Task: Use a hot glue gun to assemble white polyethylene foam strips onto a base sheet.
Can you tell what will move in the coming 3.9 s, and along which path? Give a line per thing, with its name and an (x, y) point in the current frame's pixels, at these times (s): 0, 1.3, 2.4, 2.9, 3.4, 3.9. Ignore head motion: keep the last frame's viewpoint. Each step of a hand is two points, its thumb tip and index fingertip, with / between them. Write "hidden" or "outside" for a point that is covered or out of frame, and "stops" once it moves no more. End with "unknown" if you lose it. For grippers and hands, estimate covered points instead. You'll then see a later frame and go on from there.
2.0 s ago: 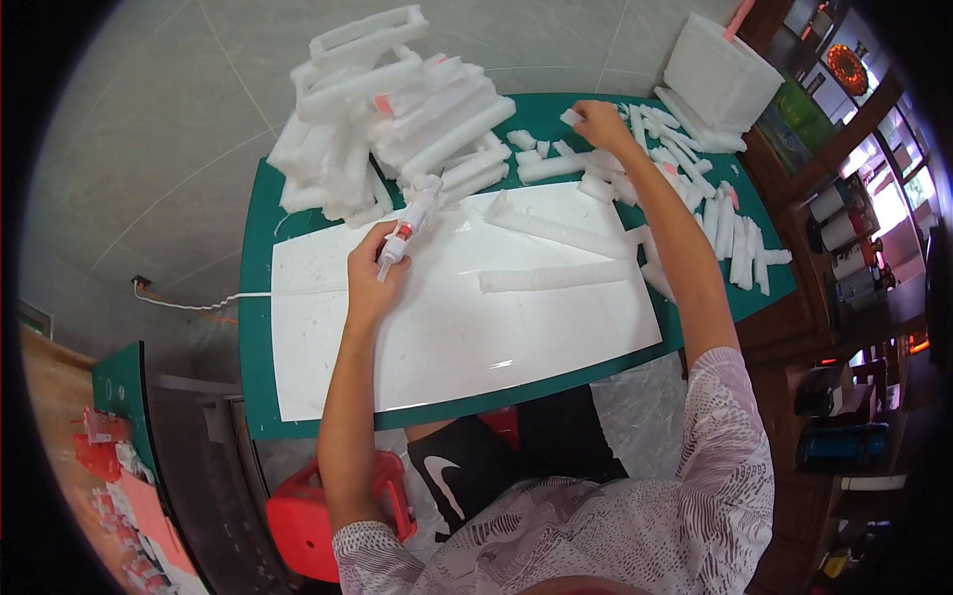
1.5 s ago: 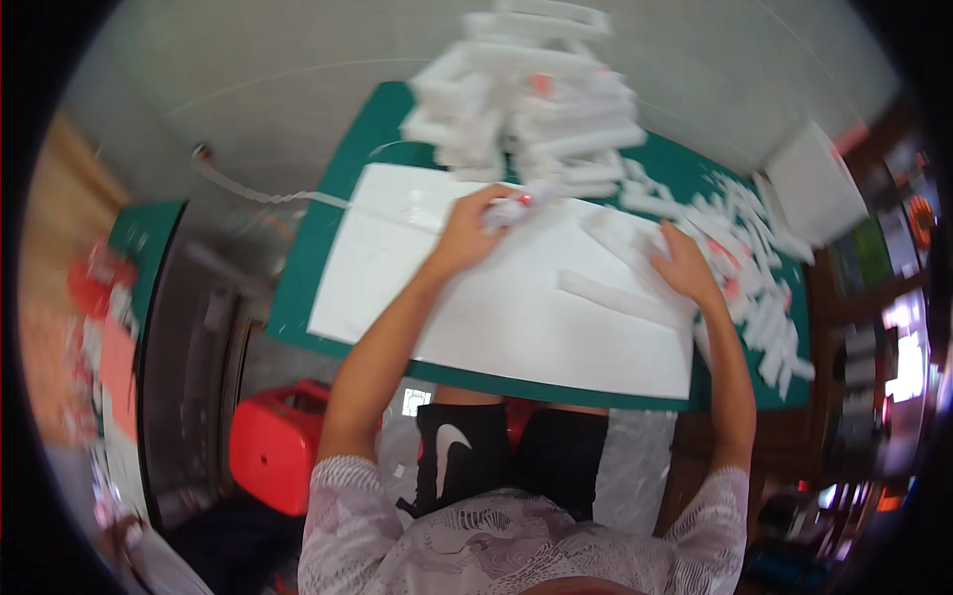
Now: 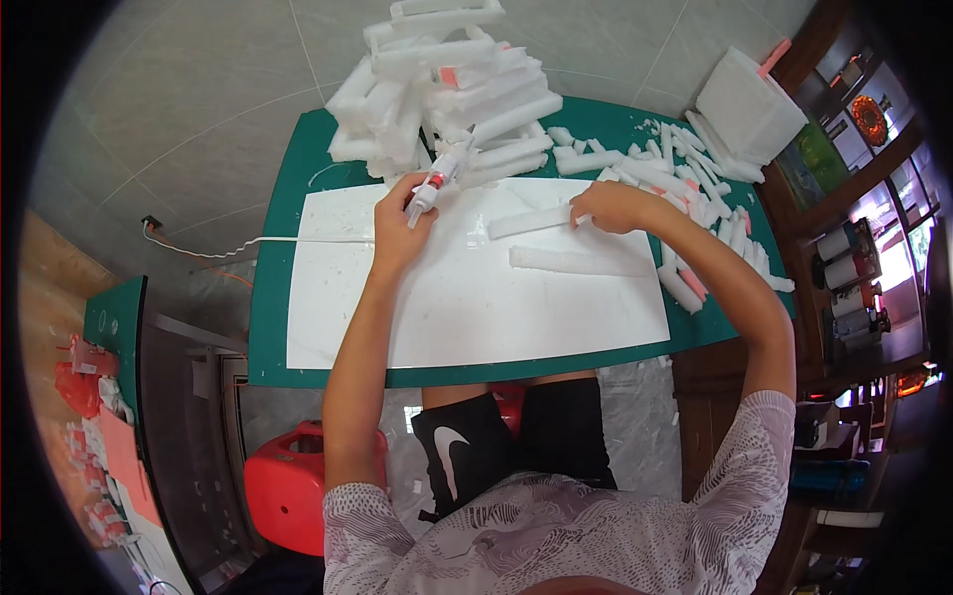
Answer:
white hot glue gun: (439, 178) (444, 205) (446, 203) (445, 203) (444, 204) (405, 181)
small white foam block: hidden (524, 171) (516, 178) (516, 178) (523, 172) (511, 187)
left hand: (428, 209)/(427, 178) (437, 239)/(438, 216) (437, 238)/(444, 218) (436, 240)/(446, 215) (437, 239)/(444, 220) (415, 215)/(405, 186)
right hand: (596, 215)/(574, 224) (534, 171)/(526, 163) (526, 178)/(515, 170) (527, 178)/(516, 169) (533, 172)/(523, 164) (518, 188)/(511, 175)

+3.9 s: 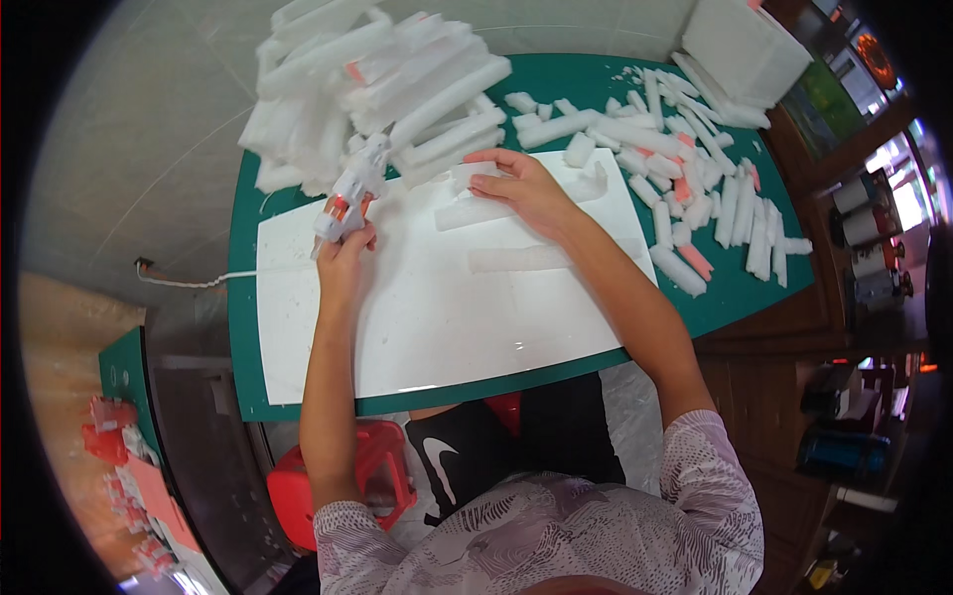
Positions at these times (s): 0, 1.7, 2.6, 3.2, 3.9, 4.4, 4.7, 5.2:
white hot glue gun: (354, 189) (383, 170) stops
small white foam block: (472, 176) (461, 198) (456, 198) stops
left hand: (369, 225)/(356, 193) (388, 216)/(383, 181) stops
right hand: (479, 176)/(471, 161) (466, 210)/(448, 172) (464, 211)/(440, 172) (462, 212)/(436, 169) unknown

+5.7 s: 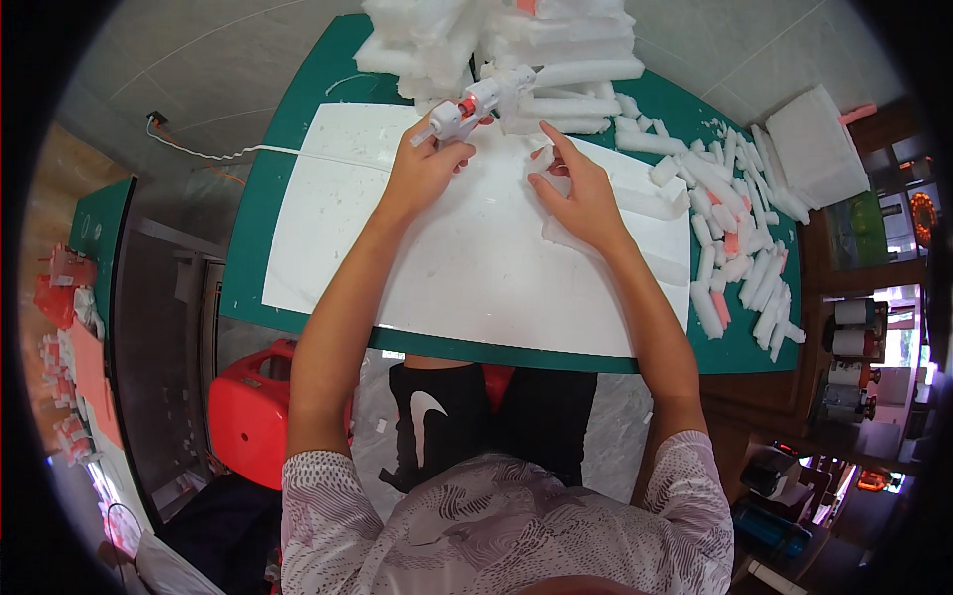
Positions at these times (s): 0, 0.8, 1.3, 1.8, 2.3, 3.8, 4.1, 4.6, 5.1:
white hot glue gun: (478, 104) (463, 104) (462, 103) (451, 101) stops
small white foam block: (539, 158) (532, 159) (531, 157) (526, 155) (519, 154) (500, 148) stops
long white foam strip: (625, 199) (625, 199) (625, 199) (625, 199) (606, 194) (602, 188) (601, 188) (600, 187) (591, 183)
left hand: (466, 148)/(470, 115) (453, 147)/(453, 113) (455, 146)/(454, 113) (446, 143)/(445, 111) (447, 143)/(446, 106) (440, 143)/(439, 117) (439, 143)/(438, 119) (441, 142)/(440, 115) (444, 142)/(443, 111)
right hand: (535, 178)/(540, 126) (523, 177)/(530, 135) (524, 177)/(531, 133) (626, 178)/(640, 127) (662, 218)/(667, 183) (662, 207)/(665, 186) (662, 207)/(663, 187) (662, 205)/(665, 185) (652, 215)/(660, 188)

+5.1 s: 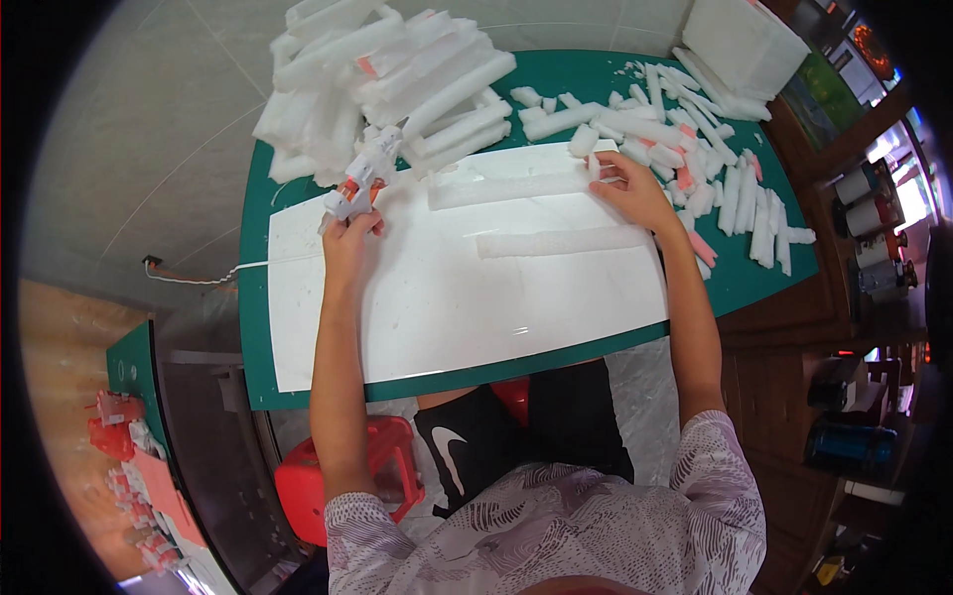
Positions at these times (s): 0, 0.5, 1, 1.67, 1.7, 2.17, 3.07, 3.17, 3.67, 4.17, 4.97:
white hot glue gun: (363, 173) (369, 171) (363, 180) (366, 188) (366, 189) (365, 186) (365, 185) (364, 186) (367, 195) (430, 221) (442, 218)
small white foam block: (430, 183) (432, 177) (416, 179) hidden hidden hidden hidden hidden hidden (370, 208) (345, 220)
long white foam strip: (511, 187) (508, 187) (503, 187) (514, 176) (513, 177) (513, 177) (513, 177) (512, 177) (510, 182) (506, 196) (396, 217)
left hand: (370, 211)/(362, 183) (372, 211)/(364, 181) (365, 220)/(365, 196) (354, 232)/(367, 197) (354, 232)/(367, 198) (356, 229)/(367, 207) (358, 226)/(366, 209) (357, 227)/(365, 209) (365, 234)/(367, 208) (415, 256)/(420, 229) (427, 251)/(438, 233)

